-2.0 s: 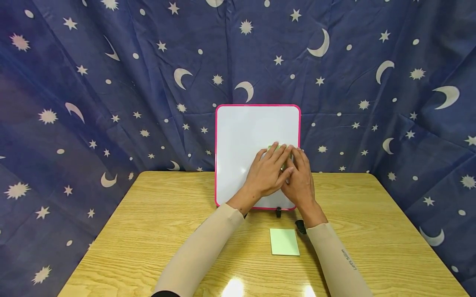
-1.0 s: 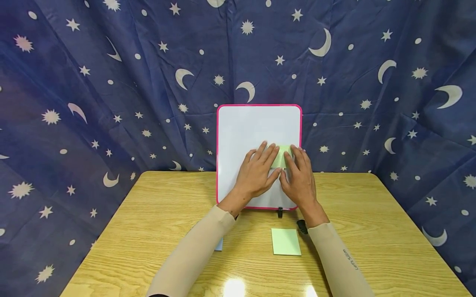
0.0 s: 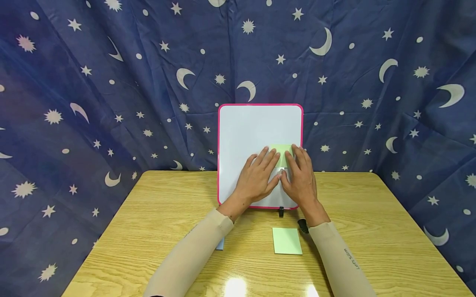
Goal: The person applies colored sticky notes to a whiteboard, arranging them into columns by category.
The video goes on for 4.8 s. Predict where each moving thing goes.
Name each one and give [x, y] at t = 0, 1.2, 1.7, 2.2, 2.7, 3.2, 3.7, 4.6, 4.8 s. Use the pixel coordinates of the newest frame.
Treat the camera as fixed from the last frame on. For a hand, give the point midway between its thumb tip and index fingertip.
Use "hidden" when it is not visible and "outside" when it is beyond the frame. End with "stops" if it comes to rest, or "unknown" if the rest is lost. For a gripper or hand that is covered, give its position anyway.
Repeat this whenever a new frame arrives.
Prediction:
left hand: [279, 164] [275, 179] [277, 198] [276, 213] [275, 229] [276, 238] [277, 240] [279, 246] [279, 245]
right hand: [284, 161] [288, 169] [287, 179] [284, 189] [284, 205] [284, 221] [282, 238] [280, 244] [281, 243]

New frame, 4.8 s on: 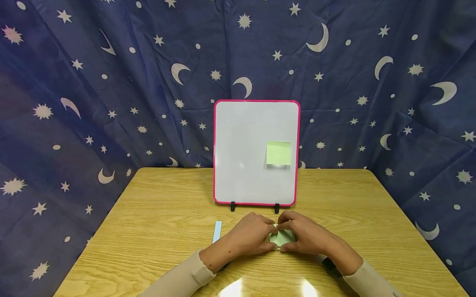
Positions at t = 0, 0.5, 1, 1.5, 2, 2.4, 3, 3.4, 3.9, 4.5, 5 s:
light green square sticky note: [283, 238] [281, 236] [281, 234] [279, 228] [281, 229] [281, 228] [278, 226] [278, 224] [278, 222] [278, 220] [278, 217]
left hand: [275, 241] [273, 236] [283, 231] [286, 249] [279, 253] stops
right hand: [276, 239] [279, 233] [280, 233] [280, 234] [280, 232] [280, 232] [283, 229] [284, 227] [283, 225] [282, 222] [282, 218]

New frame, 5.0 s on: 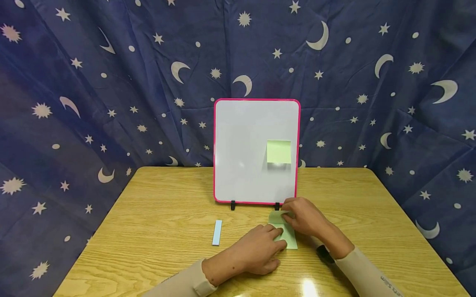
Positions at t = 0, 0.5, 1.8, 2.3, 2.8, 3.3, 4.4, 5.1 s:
light green square sticky note: [278, 216] [280, 203] [279, 188] [279, 185] [277, 182] stops
right hand: [282, 217] [284, 203] [288, 192] [285, 189] stops

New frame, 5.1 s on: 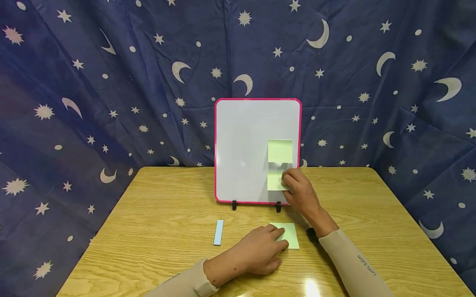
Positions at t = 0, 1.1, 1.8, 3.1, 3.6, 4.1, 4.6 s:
left hand: [281, 252] [281, 252] [281, 252] [282, 228] [284, 199] [285, 192] [283, 190]
right hand: [286, 186] [285, 187] [282, 190] [283, 195] stops

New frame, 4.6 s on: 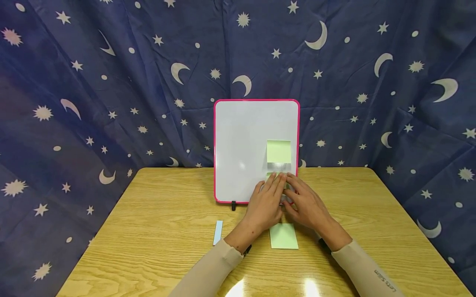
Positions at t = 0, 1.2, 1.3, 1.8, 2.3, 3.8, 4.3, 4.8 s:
left hand: [282, 190] [276, 190] [275, 190] [270, 188] [267, 188] [250, 200] [242, 205] [234, 209]
right hand: [281, 195] [283, 197] [283, 197] [283, 198] [283, 198] [277, 199] [268, 204] [253, 208]

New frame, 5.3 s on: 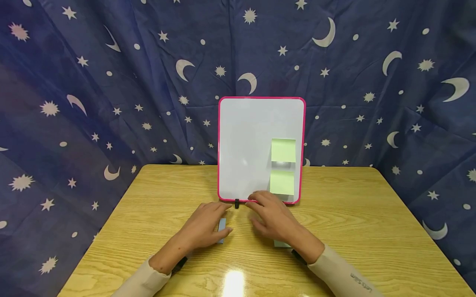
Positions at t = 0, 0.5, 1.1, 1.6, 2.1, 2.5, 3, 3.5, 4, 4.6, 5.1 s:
narrow light blue sticky note: [222, 229] [222, 229] [222, 229] [222, 229] [222, 229] [220, 234] [219, 233] [220, 228] [220, 224] [220, 221] [220, 219]
left hand: [232, 216] [225, 226] [222, 226] [220, 225] [219, 226] [220, 227] [219, 227] [214, 228] [210, 246] [220, 249] [217, 245]
right hand: [248, 211] [240, 215] [226, 225] [221, 237] [220, 241] [218, 237] [220, 231] [221, 227] [221, 225] [220, 223] [222, 220]

